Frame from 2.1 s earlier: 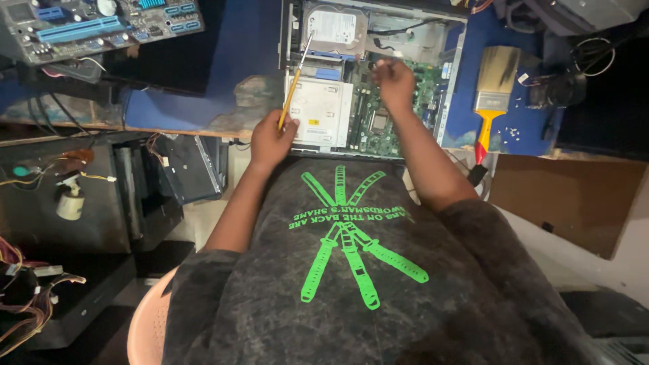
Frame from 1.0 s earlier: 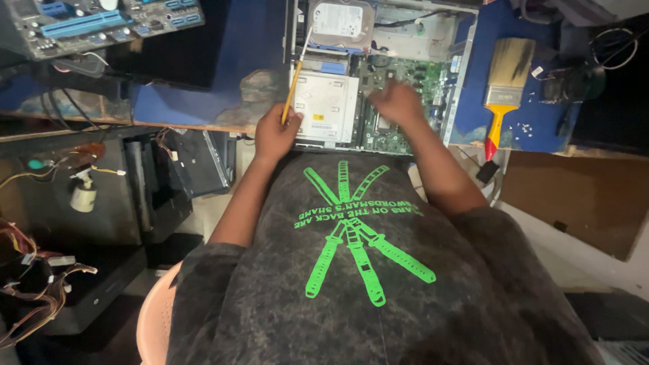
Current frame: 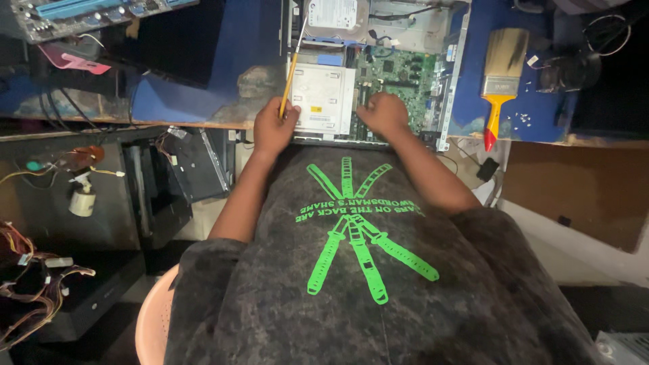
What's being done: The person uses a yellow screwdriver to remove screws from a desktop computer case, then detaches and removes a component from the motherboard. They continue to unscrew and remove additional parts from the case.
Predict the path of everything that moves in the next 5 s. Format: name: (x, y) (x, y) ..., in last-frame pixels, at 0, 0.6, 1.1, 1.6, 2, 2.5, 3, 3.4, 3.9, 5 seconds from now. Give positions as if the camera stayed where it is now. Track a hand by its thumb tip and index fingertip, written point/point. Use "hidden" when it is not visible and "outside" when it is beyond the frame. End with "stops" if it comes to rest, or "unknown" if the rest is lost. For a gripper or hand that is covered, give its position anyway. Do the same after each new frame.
yellow screwdriver: (292, 68) (285, 66) (285, 69) (290, 73) (293, 69) (290, 70) (287, 74) (288, 74) (286, 71) (340, 77)
open desktop computer case: (369, 64) (364, 63) (368, 67) (370, 66) (373, 63) (371, 66) (371, 67) (372, 68) (369, 64) (342, 74)
left hand: (298, 108)/(289, 111) (291, 108)/(282, 110) (294, 108)/(286, 113) (298, 109)/(290, 113) (300, 107)/(290, 111) (298, 109)/(289, 112) (296, 110)/(287, 114) (297, 110)/(289, 114) (295, 109)/(287, 112) (320, 122)/(332, 95)
right hand: (358, 110)/(371, 112) (356, 109)/(368, 113) (429, 95)/(427, 93) (439, 90)/(435, 82) (438, 84)/(439, 77) (441, 90)/(437, 81) (440, 81)/(437, 75) (444, 83)/(441, 73) (434, 74)/(439, 71) (406, 92)/(408, 86)

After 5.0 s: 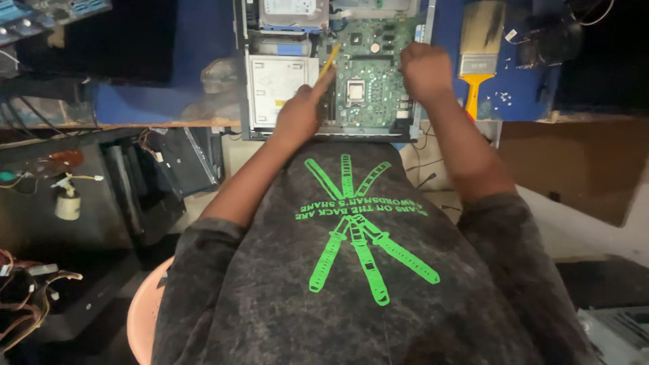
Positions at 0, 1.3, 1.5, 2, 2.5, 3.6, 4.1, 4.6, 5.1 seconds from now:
yellow screwdriver: (333, 56) (283, 49) (283, 47) (297, 51) (335, 62) (231, 76) (262, 75) (265, 74) (266, 69)
open desktop computer case: (336, 53) (274, 60) (274, 58) (292, 55) (304, 50) (342, 55) (365, 53) (369, 48) (370, 41)
left hand: (314, 105)/(326, 75) (278, 90)/(277, 70) (278, 83)/(278, 67) (296, 96)/(295, 83) (336, 116)/(329, 94) (263, 123)/(243, 105) (281, 116)/(270, 102) (285, 117)/(273, 101) (287, 109)/(275, 93)
right hand: (403, 69)/(405, 62) (340, 76)/(340, 75) (341, 74)/(341, 73) (360, 69)/(359, 69) (373, 55)/(375, 59) (363, 96)/(364, 89) (330, 94)/(332, 83) (339, 50)/(354, 41) outside/(344, 14)

